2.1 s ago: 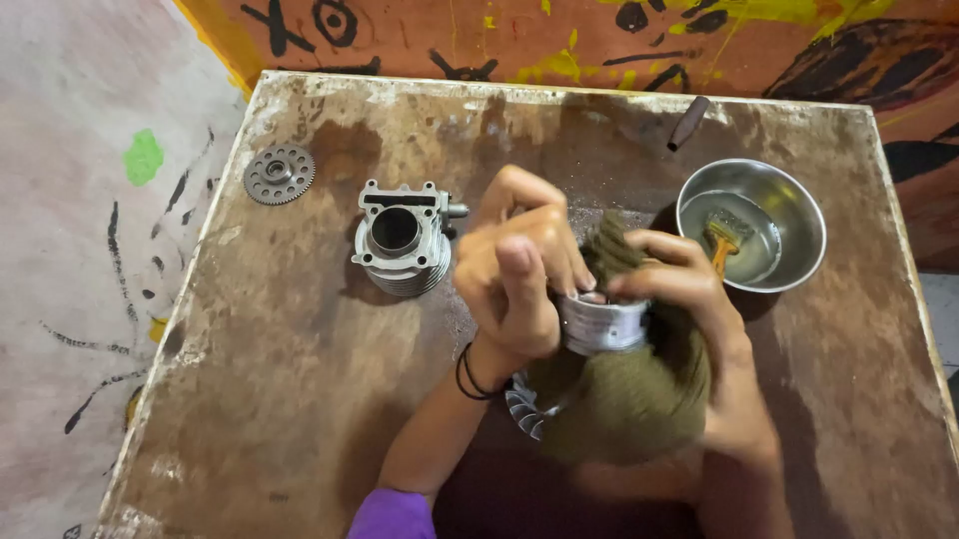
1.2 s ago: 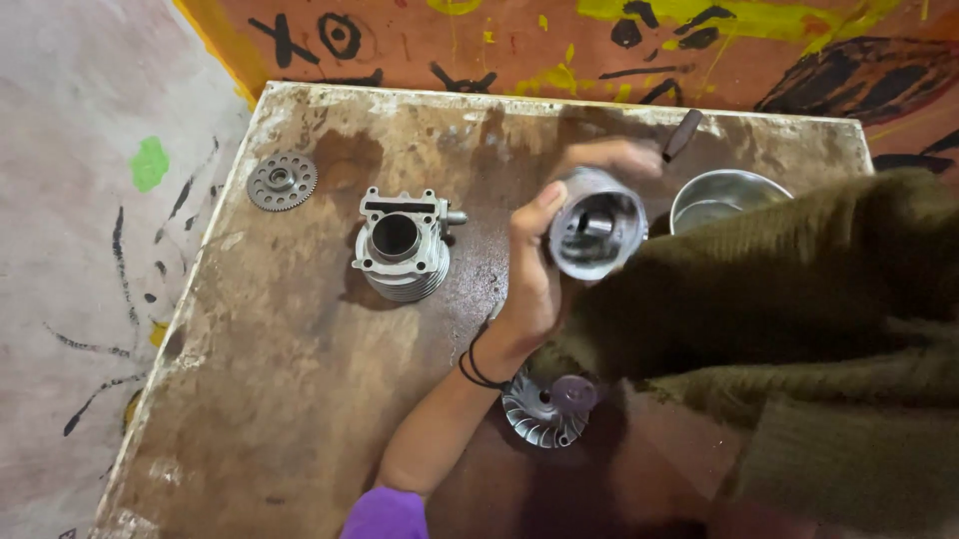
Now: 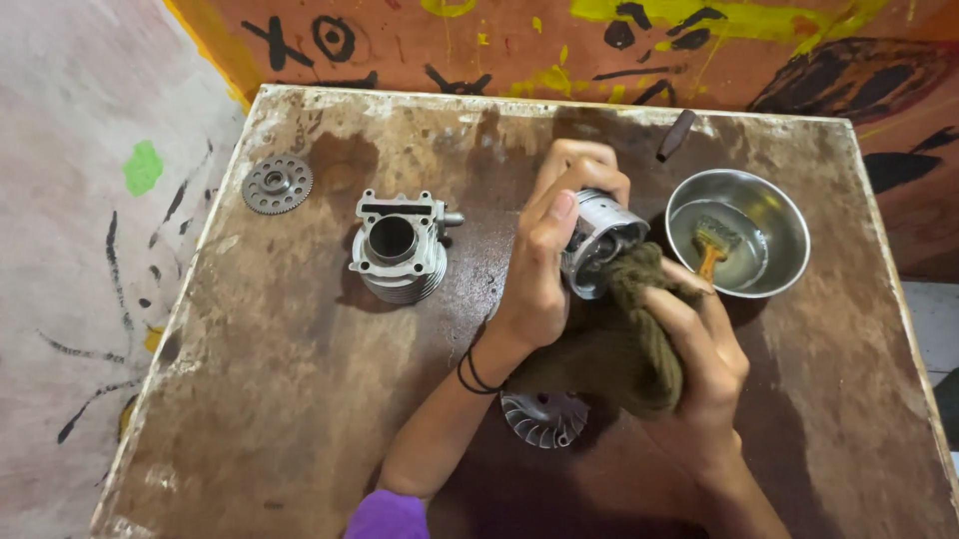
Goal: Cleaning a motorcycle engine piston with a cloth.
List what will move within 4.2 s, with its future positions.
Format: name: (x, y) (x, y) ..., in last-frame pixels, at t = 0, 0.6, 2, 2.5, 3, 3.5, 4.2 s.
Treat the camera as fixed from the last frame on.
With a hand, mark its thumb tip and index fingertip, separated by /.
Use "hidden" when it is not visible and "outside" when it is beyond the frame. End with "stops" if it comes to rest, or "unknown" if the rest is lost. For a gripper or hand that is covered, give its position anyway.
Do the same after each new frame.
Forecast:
silver metal piston: (602, 244) (609, 260) (607, 256) (619, 300) (637, 320) (610, 274) (633, 256)
olive green knitted cloth: (614, 344) (604, 383) (599, 383) (622, 392) (643, 401) (596, 383) (606, 369)
left hand: (568, 192)/(612, 217) (564, 197)/(620, 237) (563, 259)/(613, 218) (591, 299)/(632, 263) (617, 310)/(656, 290) (579, 255)/(631, 255) (614, 208)/(648, 245)
right hand: (615, 330)/(646, 286) (590, 395)/(604, 307) (613, 376)/(626, 324) (620, 373)/(638, 323) (623, 365)/(642, 325) (598, 381)/(627, 343) (619, 348)/(626, 282)

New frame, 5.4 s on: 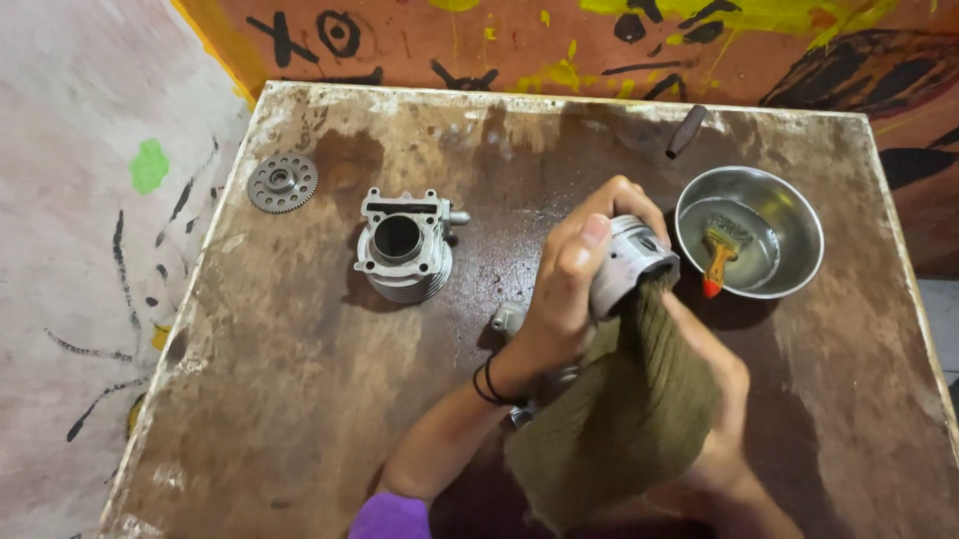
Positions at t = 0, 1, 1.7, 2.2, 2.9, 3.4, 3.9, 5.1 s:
silver metal piston: (632, 265) (664, 317) (630, 292) (636, 309) (650, 315) (644, 319) (593, 301) (582, 286)
olive green knitted cloth: (617, 412) (734, 393) (730, 397) (641, 443) (621, 449) (604, 454) (600, 434) (595, 413)
left hand: (598, 225)/(648, 256) (642, 240)/(682, 289) (616, 217)/(675, 277) (598, 283)/(654, 267) (598, 263)/(684, 311) (598, 287)/(662, 275) (531, 251)/(628, 285) (510, 233)/(607, 266)
right hand: (636, 387)/(673, 298) (748, 352)/(764, 302) (709, 355)/(717, 310) (673, 414)/(649, 312) (617, 423)/(653, 380) (609, 447)/(623, 354) (600, 459)/(609, 410) (643, 410)/(631, 362)

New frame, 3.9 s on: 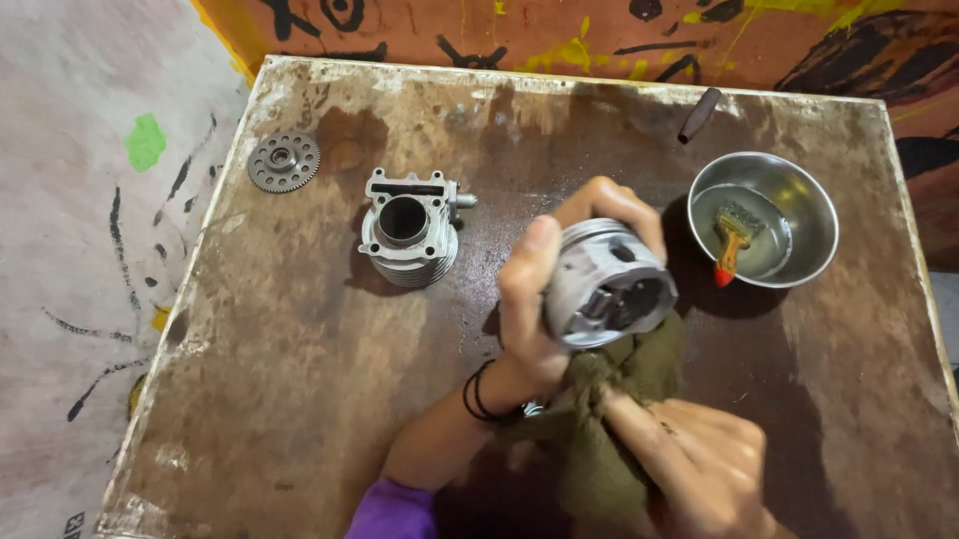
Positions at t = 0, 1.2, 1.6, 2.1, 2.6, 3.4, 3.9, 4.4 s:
silver metal piston: (607, 283) (594, 267) (605, 278) (660, 300) (675, 305) (649, 288) (650, 292) (655, 313)
olive green knitted cloth: (607, 419) (601, 398) (607, 402) (619, 419) (624, 420) (621, 407) (631, 410) (631, 436)
left hand: (544, 230)/(643, 267) (520, 210)/(621, 247) (530, 225)/(627, 256) (594, 223)/(671, 280) (663, 275)/(687, 250) (618, 221)/(665, 273) (617, 215)/(671, 289) (605, 281)/(683, 277)
right hand: (605, 444)/(617, 396) (650, 395)/(640, 347) (635, 402)/(629, 352) (628, 414)/(642, 369) (652, 402)/(672, 347) (640, 393)/(654, 344) (640, 394)/(658, 347) (664, 418)/(672, 320)

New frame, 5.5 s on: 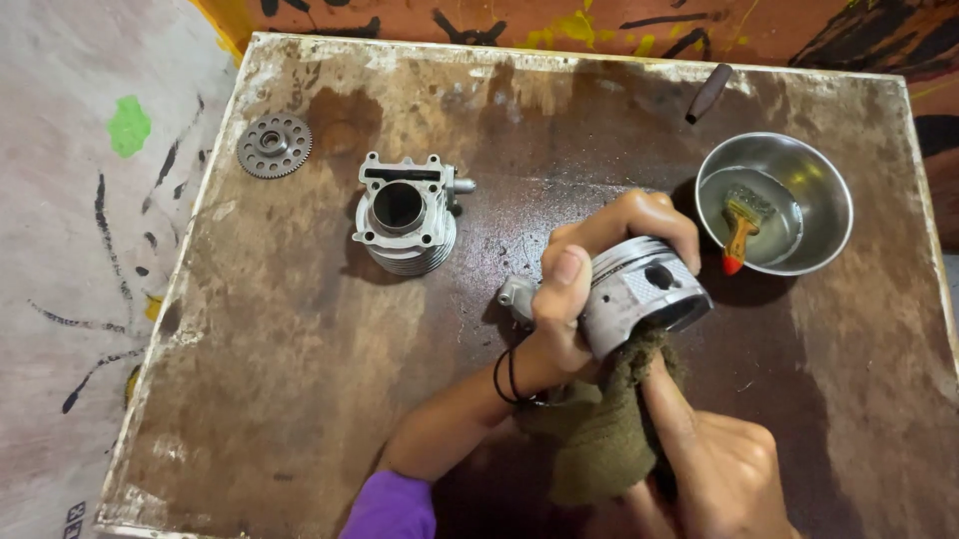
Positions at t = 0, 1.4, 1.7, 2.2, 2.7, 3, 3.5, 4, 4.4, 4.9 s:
silver metal piston: (641, 295) (671, 278) (671, 281) (631, 263) (647, 270) (628, 250) (625, 249) (702, 307) (697, 304) (689, 300)
olive green knitted cloth: (602, 427) (651, 393) (650, 393) (613, 390) (613, 388) (624, 395) (628, 395) (750, 420) (746, 409) (766, 394)
left hand: (572, 254)/(676, 273) (623, 222)/(698, 280) (627, 221)/(702, 285) (567, 202)/(672, 254) (575, 210)/(678, 252) (564, 186)/(665, 230) (567, 183)/(667, 242) (625, 245)/(726, 286) (657, 261)/(731, 289) (641, 225)/(730, 301)
right hand: (630, 449)/(653, 348) (679, 365)/(723, 310) (684, 365)/(727, 316) (652, 398)/(639, 336) (651, 398)/(641, 308) (649, 388)/(653, 322) (669, 396)/(643, 317) (751, 354)/(793, 354) (699, 354)/(740, 347) (723, 397)/(749, 331)

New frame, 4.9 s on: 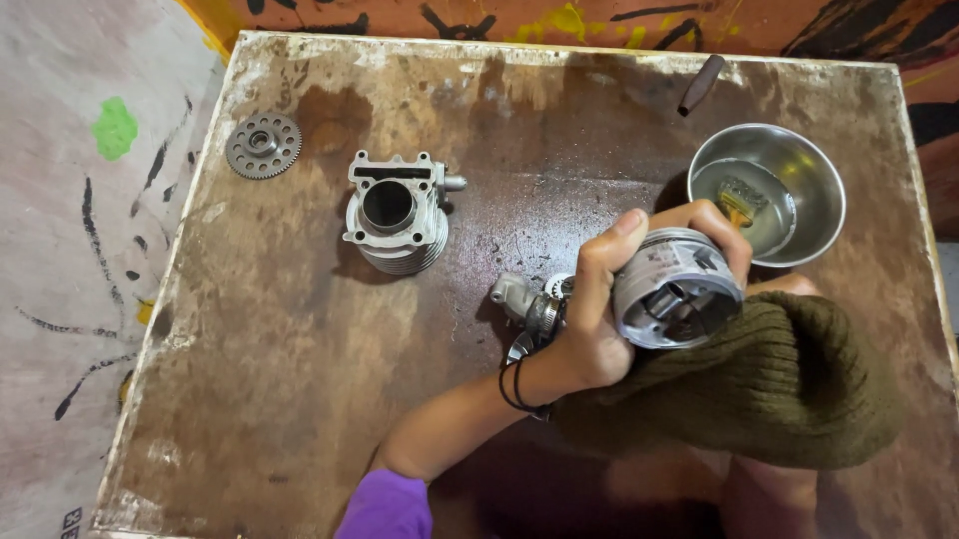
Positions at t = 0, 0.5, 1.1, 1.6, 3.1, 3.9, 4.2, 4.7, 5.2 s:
silver metal piston: (676, 289) (626, 276) (683, 298) (679, 306) (696, 317) (716, 334) (735, 294) (742, 298) (724, 304)
olive green knitted cloth: (757, 382) (693, 397) (716, 431) (726, 434) (788, 409) (810, 389) (779, 378) (800, 399) (764, 409)
left hand: (626, 215)/(718, 289) (550, 216)/(664, 257) (602, 220)/(712, 272) (595, 231)/(702, 289) (647, 219)/(733, 310) (730, 278)/(704, 316) (727, 242)/(717, 271) (715, 269)/(709, 264) (705, 288)/(710, 254)
right hand: (713, 386)/(739, 319) (649, 318)/(677, 307) (608, 367)/(712, 243) (654, 326)/(688, 279) (730, 345)/(752, 311) (754, 312)/(765, 315) (739, 289)/(771, 287) (776, 303)/(797, 287) (753, 322)/(771, 309)

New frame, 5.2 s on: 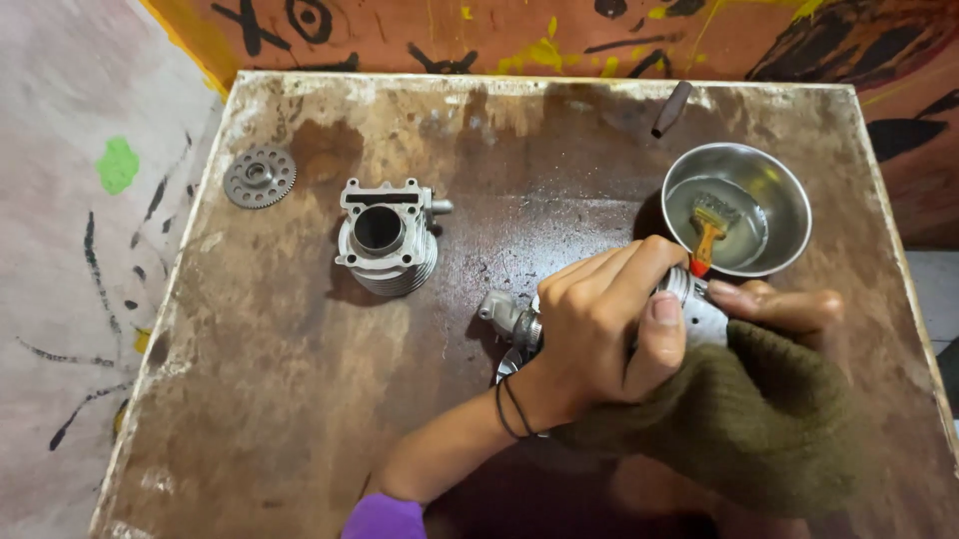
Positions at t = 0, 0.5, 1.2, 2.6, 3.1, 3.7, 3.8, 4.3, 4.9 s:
silver metal piston: (695, 310) (659, 277) (666, 139) (556, 201) (551, 210) (579, 198) (570, 208) (586, 200) (575, 199)
olive green knitted cloth: (742, 412) (720, 384) (706, 266) (557, 320) (561, 319) (586, 301) (582, 312) (595, 292) (576, 317)
left hand: (671, 294)/(676, 262) (656, 312)/(644, 219) (676, 216)/(610, 119) (547, 208)/(570, 173) (534, 208)/(557, 180) (550, 251)/(576, 133) (560, 254)/(580, 132) (565, 245)/(612, 172) (540, 237)/(591, 159)
right hand: (727, 327)/(744, 314) (668, 327)/(678, 308) (643, 270)/(696, 180) (576, 248)/(577, 217) (565, 254)/(573, 220) (593, 249)/(594, 217) (588, 274)/(586, 223) (601, 220)/(601, 217) (572, 270)/(580, 211)

